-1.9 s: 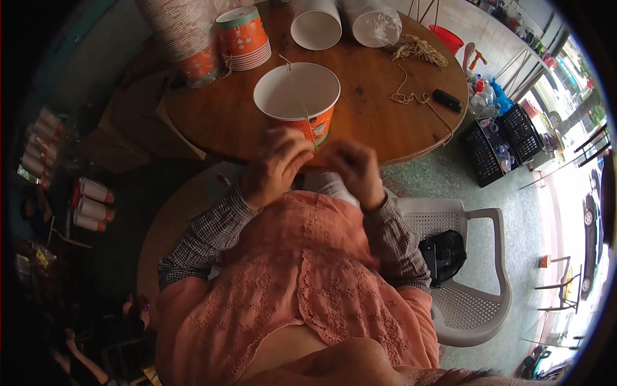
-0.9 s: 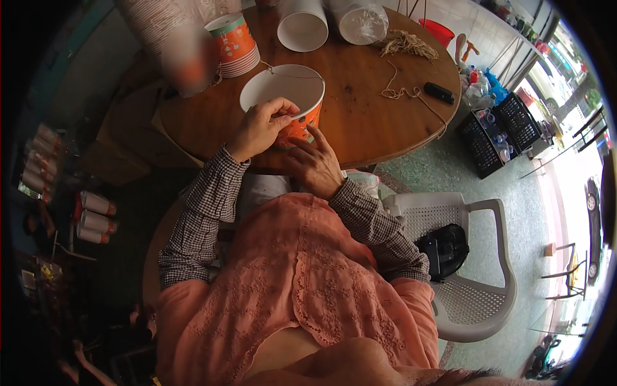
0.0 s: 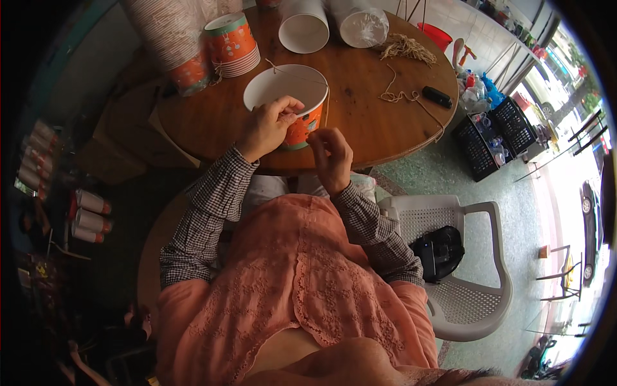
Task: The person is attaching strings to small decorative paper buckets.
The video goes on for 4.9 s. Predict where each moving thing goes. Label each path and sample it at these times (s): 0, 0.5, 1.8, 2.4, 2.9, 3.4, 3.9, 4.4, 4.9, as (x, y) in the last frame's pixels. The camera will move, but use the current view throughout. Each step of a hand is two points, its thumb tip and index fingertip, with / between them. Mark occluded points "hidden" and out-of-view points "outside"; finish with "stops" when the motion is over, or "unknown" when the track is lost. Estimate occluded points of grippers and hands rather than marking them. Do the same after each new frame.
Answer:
beige twine handle string: (327, 92) (324, 87) (292, 98) (288, 87) (287, 83) (281, 86) (288, 98) (292, 100) (294, 100)
left hand: (293, 115)/(298, 108) (295, 114)/(295, 106) (284, 94)/(284, 91) (291, 101)/(289, 88) (296, 99)/(295, 97) (290, 102)/(296, 102) (290, 101)/(296, 102) (293, 103)/(299, 103) (288, 104)/(292, 102)
right hand: (308, 141)/(309, 139) (307, 131)/(309, 132) (299, 98)/(294, 92) (302, 87)/(301, 83) (299, 85)/(301, 87) (319, 79)/(310, 77) (313, 105)/(312, 92) (312, 94)/(311, 93) (316, 90)/(317, 90)

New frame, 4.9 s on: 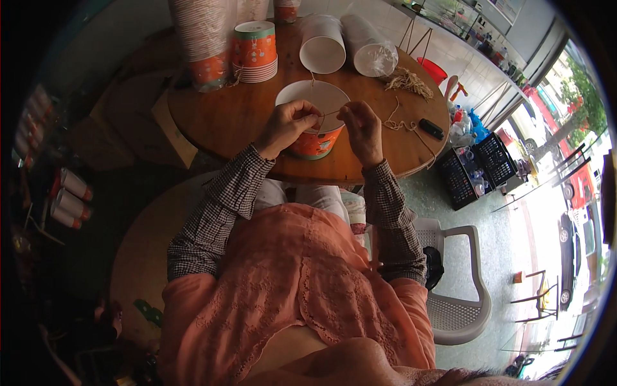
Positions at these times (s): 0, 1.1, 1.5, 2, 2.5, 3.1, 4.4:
orange Halloween paper bucket: (313, 122) (309, 128) (307, 127) (318, 140) (318, 141) (316, 141) (309, 143)
beige twine handle string: (323, 114) (317, 107) (314, 114) (321, 123) (319, 116) (319, 121) (316, 126)
left hand: (317, 117)/(320, 116) (318, 119)/(323, 121) (309, 116)/(308, 119) (321, 124)/(323, 123) (317, 115)/(321, 115) (314, 116)/(314, 112) (312, 123)/(312, 119)
right hand: (344, 109)/(344, 109) (328, 118)/(326, 112) (339, 113)/(337, 108) (331, 116)/(329, 110) (327, 118)/(325, 116) (326, 125)/(329, 121) (323, 127)/(324, 124)

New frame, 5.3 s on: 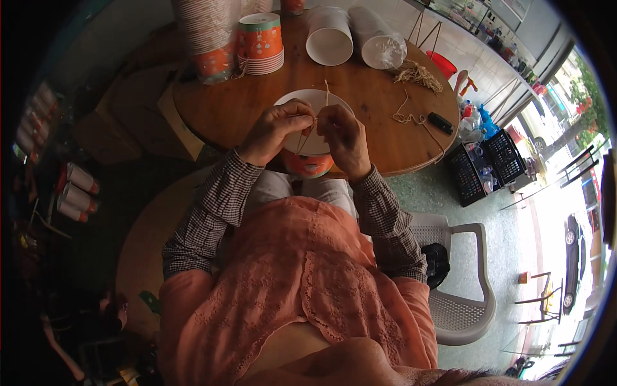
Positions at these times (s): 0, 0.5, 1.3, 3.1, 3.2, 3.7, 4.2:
orange Halloween paper bucket: (311, 135) (309, 138) (311, 138) (316, 118) (317, 114) (317, 106) (318, 93)
beige twine handle string: (315, 120) (320, 118) (315, 125) (329, 119) (333, 117) (328, 129) (307, 87)
left hand: (309, 119)/(314, 120) (318, 133)/(320, 130) (311, 125)/(315, 124) (313, 136)/(308, 135) (305, 127)/(302, 124) (296, 116)/(299, 107) (272, 95)/(273, 91)
right hand: (324, 121)/(322, 119) (324, 122)/(323, 119) (323, 128)/(317, 119) (375, 72)/(377, 70) (371, 100)/(372, 100) (346, 146)/(344, 128) (349, 124)/(359, 105)

